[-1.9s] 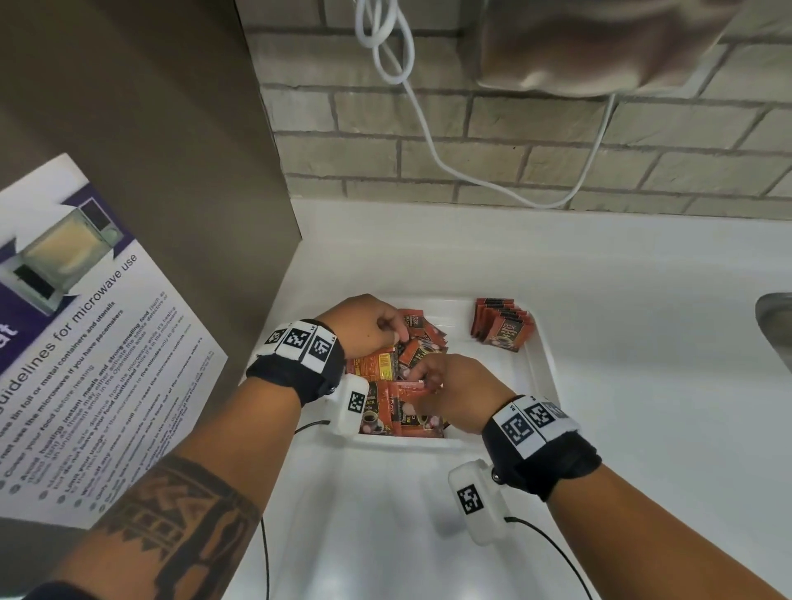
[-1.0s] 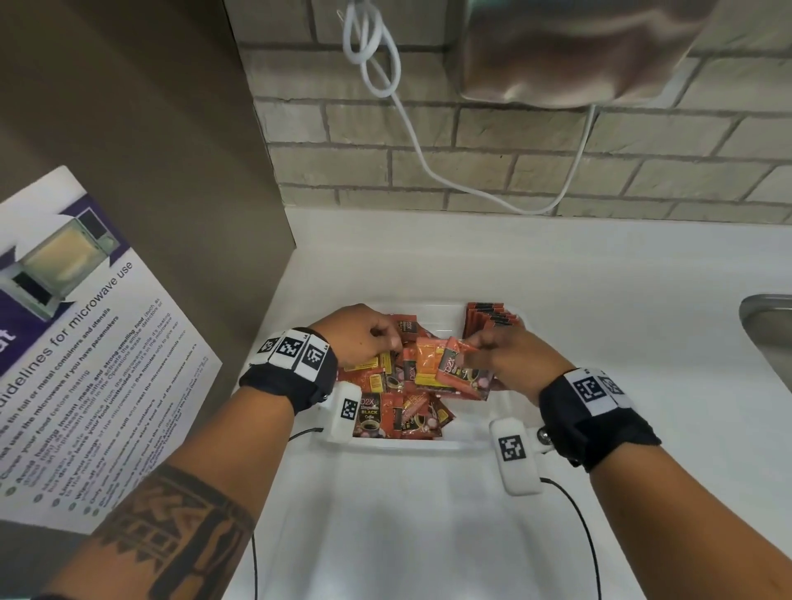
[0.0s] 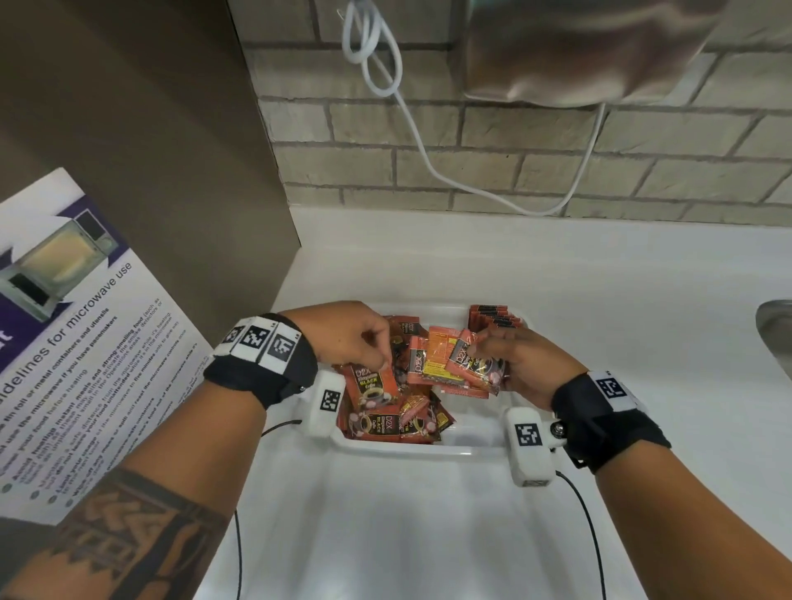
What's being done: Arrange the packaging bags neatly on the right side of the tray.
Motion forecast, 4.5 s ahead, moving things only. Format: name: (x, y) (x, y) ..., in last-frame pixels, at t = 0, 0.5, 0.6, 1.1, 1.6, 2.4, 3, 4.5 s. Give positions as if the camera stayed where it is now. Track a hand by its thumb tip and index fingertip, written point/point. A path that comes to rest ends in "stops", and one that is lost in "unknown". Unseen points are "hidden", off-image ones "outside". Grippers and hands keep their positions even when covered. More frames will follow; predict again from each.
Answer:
bunch of orange coffee sachets: (453, 361) (436, 312) (437, 311) (436, 315) (433, 309) (433, 304) (445, 308) (441, 298)
left hand: (387, 370)/(384, 365) (418, 292)/(441, 307) (419, 264)/(457, 302) (437, 315)/(436, 291) (431, 319)/(427, 286) (426, 289)/(422, 278) (439, 300)/(432, 276) (450, 324)/(434, 285)
right hand: (467, 354)/(466, 351) (460, 312)/(454, 313) (456, 311)/(455, 315) (448, 327)/(463, 312) (468, 316)/(465, 301) (448, 319)/(446, 306) (458, 295)/(466, 276) (449, 304)/(452, 284)

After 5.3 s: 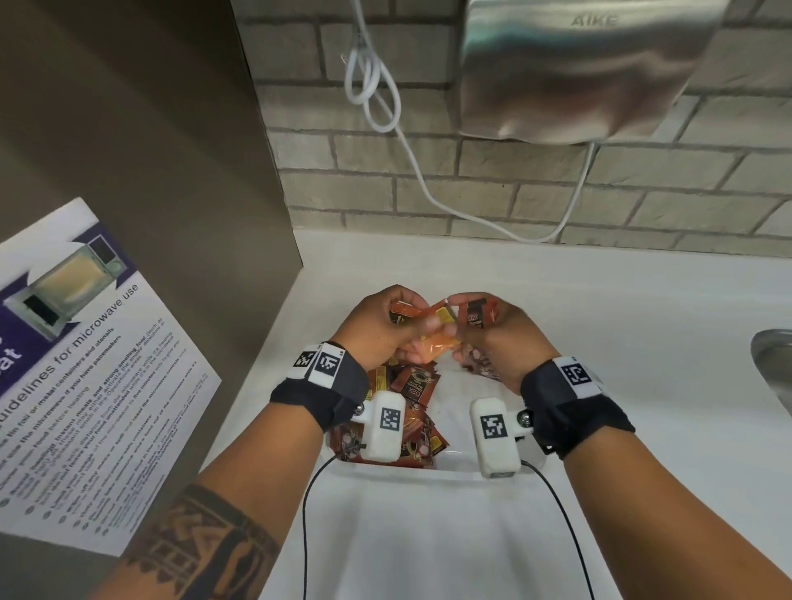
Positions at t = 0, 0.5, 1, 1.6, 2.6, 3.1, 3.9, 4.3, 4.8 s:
bunch of orange coffee sachets: (436, 327) (426, 311) (437, 308) (463, 332) (453, 329) (452, 310) (459, 320) (463, 315) (475, 380)
left hand: (440, 321)/(424, 311) (415, 305)/(413, 292) (424, 312)/(425, 294) (461, 351)/(454, 301) (441, 351)/(474, 298) (469, 311)/(481, 294) (479, 351)/(472, 302) (484, 338)/(468, 299) (468, 398)/(483, 391)
right hand: (443, 330)/(449, 305) (436, 335)/(450, 280) (449, 327)/(451, 286) (437, 323)/(429, 317) (437, 319)/(434, 320) (451, 317)/(440, 305) (476, 305)/(477, 294) (489, 296)/(487, 297) (516, 342)/(513, 343)

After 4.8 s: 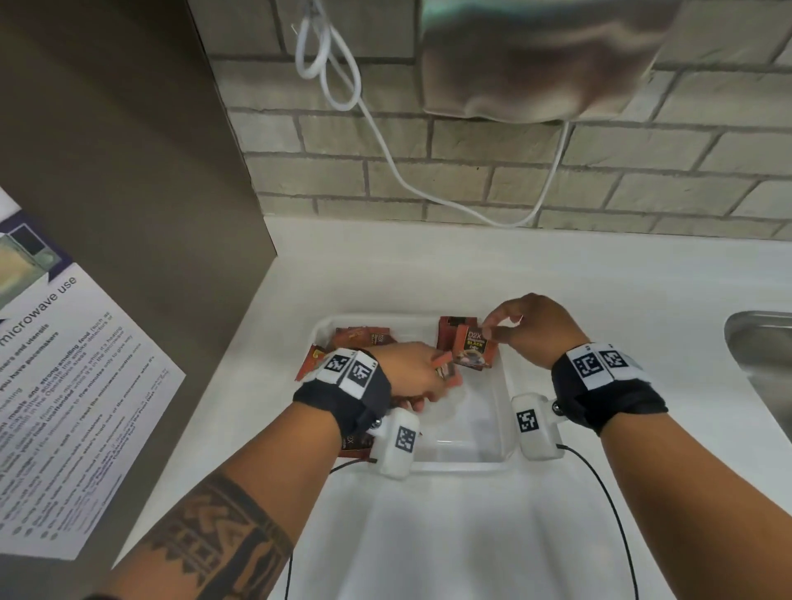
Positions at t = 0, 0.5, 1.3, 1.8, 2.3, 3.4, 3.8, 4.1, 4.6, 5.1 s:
bunch of orange coffee sachets: (445, 369) (465, 372) (462, 383) (456, 342) (445, 344) (473, 376) stops
left hand: (439, 388)/(454, 379) (469, 393)/(460, 392) (466, 399)/(461, 398) (476, 365)/(473, 348) (467, 361)/(461, 356) (489, 393)/(468, 393) (490, 392)/(464, 394) (492, 393)/(465, 398) (487, 393)/(467, 399) (486, 396)/(469, 403)
right hand: (487, 330)/(484, 331) (482, 345)/(478, 343) (486, 345)/(494, 336) (474, 338)/(476, 328) (489, 320)/(490, 320) (491, 349)/(486, 347) (491, 345)/(486, 341) (495, 342)/(489, 341) (493, 344)/(489, 339) (493, 352)/(490, 342)

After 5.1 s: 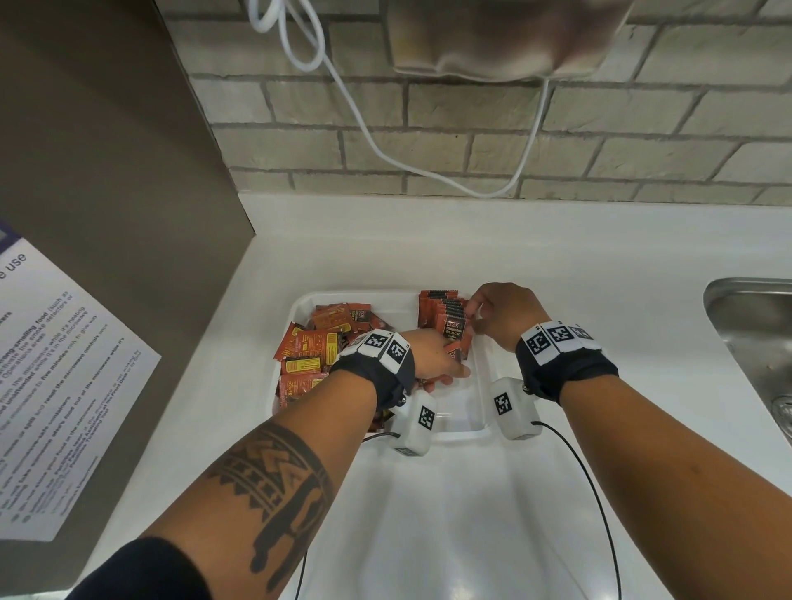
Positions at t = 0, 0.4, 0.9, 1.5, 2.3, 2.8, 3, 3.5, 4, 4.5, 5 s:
bunch of orange coffee sachets: (454, 351) (453, 351) (453, 350) (442, 318) (437, 363) (452, 356) (452, 352) (448, 344) (448, 324) (440, 357) (455, 356)
left hand: (467, 367)/(450, 375) (459, 368)/(451, 373) (462, 369)/(453, 371) (462, 335)/(460, 323) (452, 369)/(441, 375) (463, 371)/(455, 375) (462, 369)/(453, 376) (452, 370)/(454, 365) (459, 352)/(459, 337) (453, 378)/(440, 380) (470, 375)/(456, 378)
right hand: (474, 323)/(470, 314) (474, 323)/(470, 316) (476, 323)/(470, 316) (457, 317)/(459, 310) (465, 320)/(466, 322) (468, 328)/(464, 322) (470, 327)/(466, 319) (464, 317)/(467, 315) (465, 307)/(463, 308) (472, 309)/(465, 314) (471, 327)/(467, 332)

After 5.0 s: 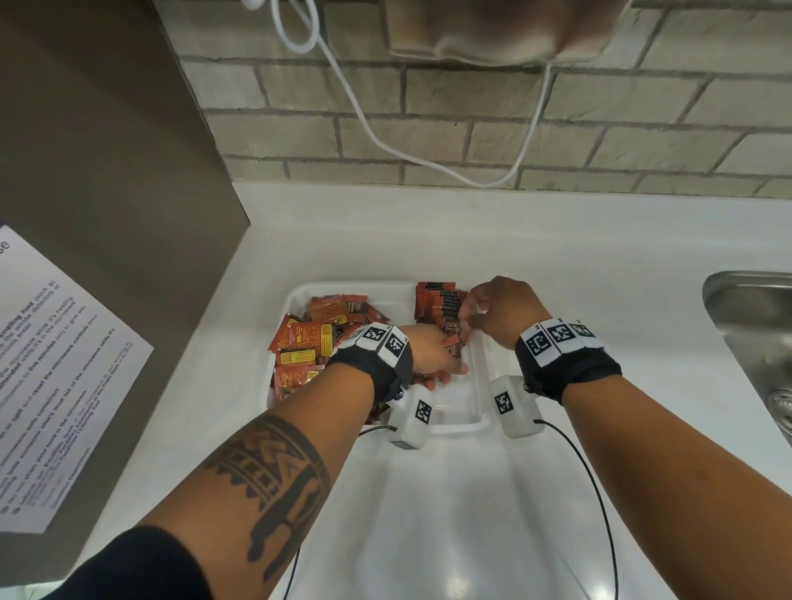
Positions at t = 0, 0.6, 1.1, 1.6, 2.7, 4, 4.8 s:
bunch of orange coffee sachets: (452, 349) (452, 345) (449, 344) (446, 315) (451, 325) (449, 317) (437, 326)
left hand: (466, 367)/(453, 371) (464, 367)/(451, 366) (457, 366)/(450, 367) (456, 347)/(470, 331) (460, 374)/(461, 352) (461, 367)/(462, 353) (288, 340)/(304, 343)
right hand: (468, 320)/(464, 324) (464, 323)/(463, 315) (467, 317)/(466, 309) (458, 305)/(460, 302) (466, 322)/(471, 328) (460, 322)/(461, 312) (301, 387)/(317, 350)

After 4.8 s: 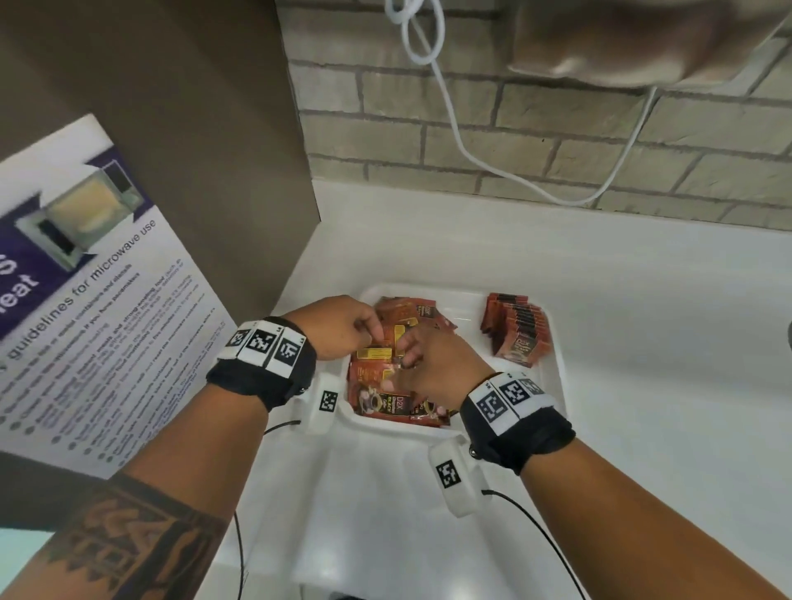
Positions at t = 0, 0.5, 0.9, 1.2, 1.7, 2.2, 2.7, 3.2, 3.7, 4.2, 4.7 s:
bunch of orange and yellow coffee sachets: (377, 377) (374, 379) (385, 373) (400, 365) (450, 334) (442, 325) (446, 305) (442, 301) (436, 274) (415, 274) (417, 271)
left hand: (368, 337)/(382, 342) (372, 346)/(385, 349) (360, 317)/(378, 323) (363, 305)/(381, 314) (387, 364)/(387, 324) (372, 304)/(378, 311) (401, 285)/(397, 273) (452, 280)/(460, 291) (436, 267)/(439, 251) (421, 272)/(425, 252) (433, 268)/(425, 253)
right hand: (382, 383)/(396, 349) (377, 389)/(387, 372) (390, 368)/(399, 365) (411, 361)/(416, 361) (464, 336)/(469, 336) (455, 328)/(463, 326) (463, 308)/(467, 307) (455, 300)/(460, 303) (453, 280)/(467, 288) (491, 266)/(485, 250) (479, 257)/(464, 249)

